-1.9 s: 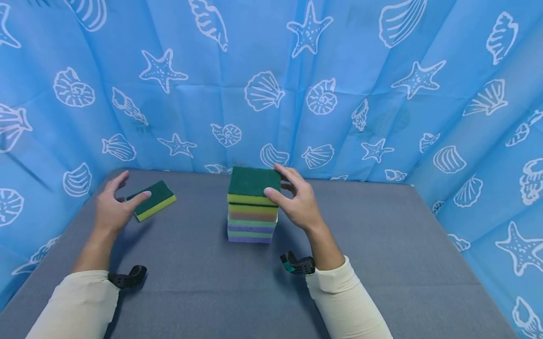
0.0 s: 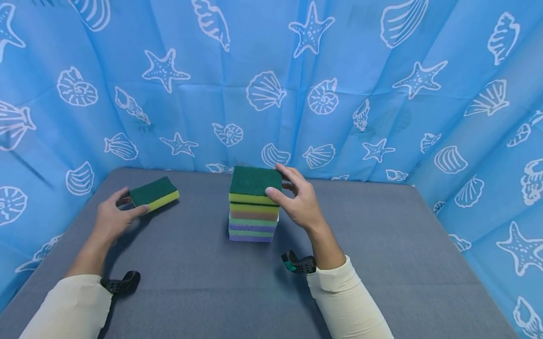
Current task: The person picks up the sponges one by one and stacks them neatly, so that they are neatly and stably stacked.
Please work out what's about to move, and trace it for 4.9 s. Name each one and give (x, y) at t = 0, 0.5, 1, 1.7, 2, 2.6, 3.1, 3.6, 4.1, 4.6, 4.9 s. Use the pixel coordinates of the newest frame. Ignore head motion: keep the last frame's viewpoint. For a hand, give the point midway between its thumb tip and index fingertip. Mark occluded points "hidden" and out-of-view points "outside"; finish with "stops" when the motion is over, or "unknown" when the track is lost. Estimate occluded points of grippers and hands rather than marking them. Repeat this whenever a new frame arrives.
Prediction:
yellow sponge with green scouring top: (154, 195) (158, 183) (168, 176) (179, 172) (186, 169) (210, 166) (226, 163) (241, 165) (251, 169) (255, 172) (256, 173)
left hand: (141, 196) (144, 183) (152, 176) (165, 172) (171, 169) (195, 163) (210, 160) (226, 161) (237, 164) (242, 166) (243, 167)

